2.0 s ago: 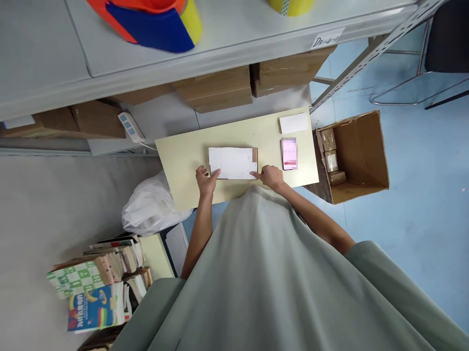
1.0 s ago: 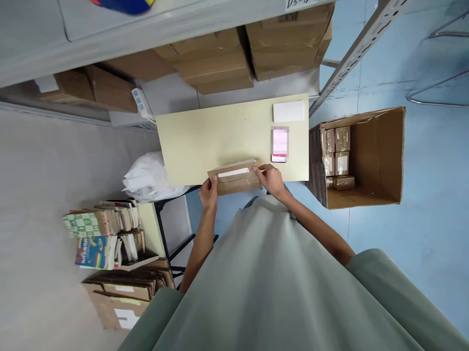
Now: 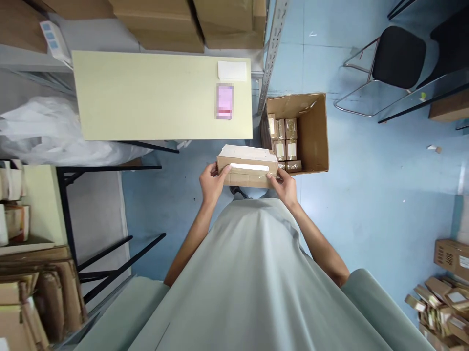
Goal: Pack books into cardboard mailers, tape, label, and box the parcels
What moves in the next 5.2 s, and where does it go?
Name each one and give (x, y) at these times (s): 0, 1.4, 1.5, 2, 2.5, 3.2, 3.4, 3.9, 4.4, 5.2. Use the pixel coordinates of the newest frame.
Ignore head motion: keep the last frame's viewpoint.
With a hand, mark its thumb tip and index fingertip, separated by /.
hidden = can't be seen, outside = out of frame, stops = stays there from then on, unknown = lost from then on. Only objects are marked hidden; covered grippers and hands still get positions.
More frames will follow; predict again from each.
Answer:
small cardboard parcel with white label: (248, 167) (309, 140) (305, 138) (284, 130) (279, 124) (279, 124) (279, 124) hidden hidden hidden
right hand: (268, 173)/(269, 166) (322, 149)/(314, 154) (316, 148)/(310, 152) (287, 140)/(286, 141) unknown

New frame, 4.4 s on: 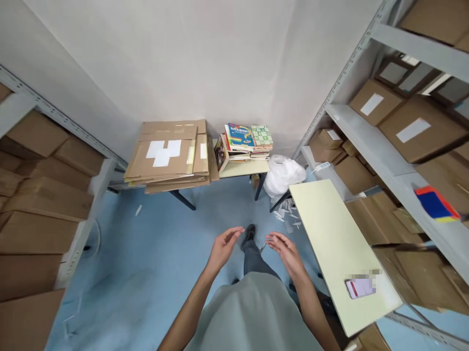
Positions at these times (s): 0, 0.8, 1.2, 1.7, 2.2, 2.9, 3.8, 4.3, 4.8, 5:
dark fantasy book with dragon cover: (221, 154) (221, 154) (221, 154) (219, 156) (215, 148) (204, 148) (191, 163) (192, 166) (195, 159) (210, 144)
left hand: (240, 232)/(243, 230) (230, 154)/(231, 159) (214, 143)/(217, 150) (195, 145)/(200, 153) (205, 149)/(205, 154) (189, 138)/(191, 147) (171, 159)/(172, 162) (173, 161)/(173, 164) (175, 158)/(178, 159) (184, 155)/(187, 156)
right hand: (273, 237)/(269, 235) (249, 152)/(247, 158) (229, 154)/(232, 157) (221, 161)/(226, 166) (218, 148)/(222, 153) (213, 141)/(214, 145) (189, 156)/(196, 163) (190, 160)/(197, 166) (193, 148)/(198, 153) (205, 139)/(212, 143)

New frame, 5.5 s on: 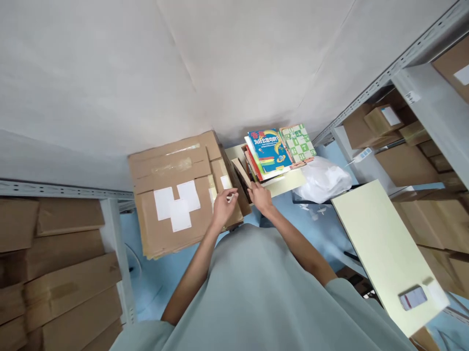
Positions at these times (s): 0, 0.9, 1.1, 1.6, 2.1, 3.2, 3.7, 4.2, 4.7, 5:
green and white checkered book: (298, 143) (294, 144) (294, 144) (309, 147) (332, 195) (443, 249) (453, 235) (463, 238) (460, 245) (451, 237)
left hand: (238, 193)/(239, 191) (272, 162)/(265, 158) (280, 160)/(275, 156) (296, 162)/(289, 163) (321, 196)/(317, 193) (441, 243)/(419, 235) (443, 244)/(435, 237) (457, 223)/(432, 220) (467, 238)/(437, 231) (458, 242)/(438, 236)
right hand: (249, 189)/(251, 186) (302, 154)/(309, 149) (304, 154)/(305, 154) (319, 155)/(315, 159) (344, 214)/(337, 211) (467, 263)/(446, 251) (445, 233)/(436, 232) outside/(459, 240) outside/(448, 242) (463, 246)/(438, 235)

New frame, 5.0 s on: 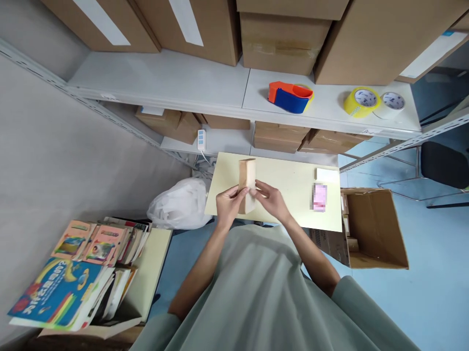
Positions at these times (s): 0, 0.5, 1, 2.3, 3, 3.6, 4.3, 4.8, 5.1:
green and white checkered book: (248, 185) (256, 194) (253, 191) (254, 196) (248, 187) (244, 192) (241, 184) (238, 175) (238, 173)
left hand: (250, 188)/(249, 188) (245, 194)/(240, 187) (242, 197)/(240, 190) (236, 206)/(234, 192) (238, 191)/(235, 199) (238, 203)/(242, 202) (226, 183)/(226, 176) (192, 193)/(189, 183) (165, 200)/(160, 198)
right hand: (253, 190)/(254, 183) (268, 194)/(262, 192) (266, 192)/(258, 189) (266, 201)/(264, 189) (270, 186)/(272, 204) (247, 192)/(252, 190) (242, 185)/(249, 185) (227, 185)/(232, 184) (205, 194)/(211, 193)

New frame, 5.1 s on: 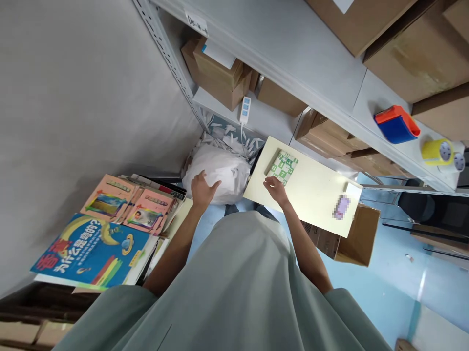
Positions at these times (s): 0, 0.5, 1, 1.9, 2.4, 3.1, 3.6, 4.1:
translucent plastic sleeve: hidden (229, 177) (240, 173) (299, 190) (303, 189) (299, 190) stops
left hand: (221, 176)/(209, 170) (226, 181)/(230, 181) (233, 179)/(224, 156) (277, 184)/(269, 179) (302, 179)/(290, 176) (300, 171)/(293, 171) (291, 172)/(288, 170) (285, 177)/(283, 178)
right hand: (262, 181)/(266, 181) (233, 191)/(232, 174) (250, 165)/(248, 168) (344, 194)/(337, 189) (347, 203)/(342, 205) (337, 196)/(332, 201) (304, 189)/(303, 181) (296, 193)/(302, 180)

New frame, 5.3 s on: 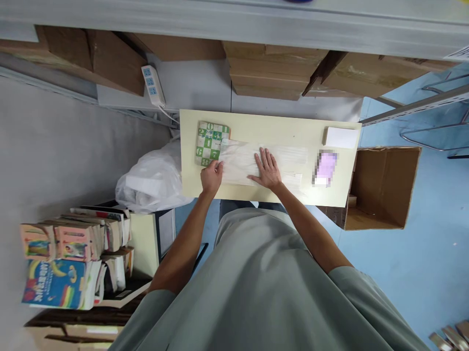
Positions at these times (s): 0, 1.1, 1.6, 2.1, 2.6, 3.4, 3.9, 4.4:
green and white checkered book: (213, 143) (212, 145) (214, 146) (194, 148) (243, 172) (244, 164) (246, 165) (248, 165)
left hand: (223, 162)/(222, 165) (209, 157)/(198, 141) (208, 149)/(203, 149) (184, 154)/(178, 155) (235, 173)/(231, 173) (225, 168)/(224, 168) (232, 170)/(234, 166) (235, 167)/(234, 165)
right hand: (247, 176)/(255, 153) (236, 176)/(241, 155) (227, 175)/(229, 160) (227, 172)/(229, 159) (252, 171)/(253, 164) (254, 162)/(256, 157) (256, 163)/(257, 157) (260, 164)/(262, 152)

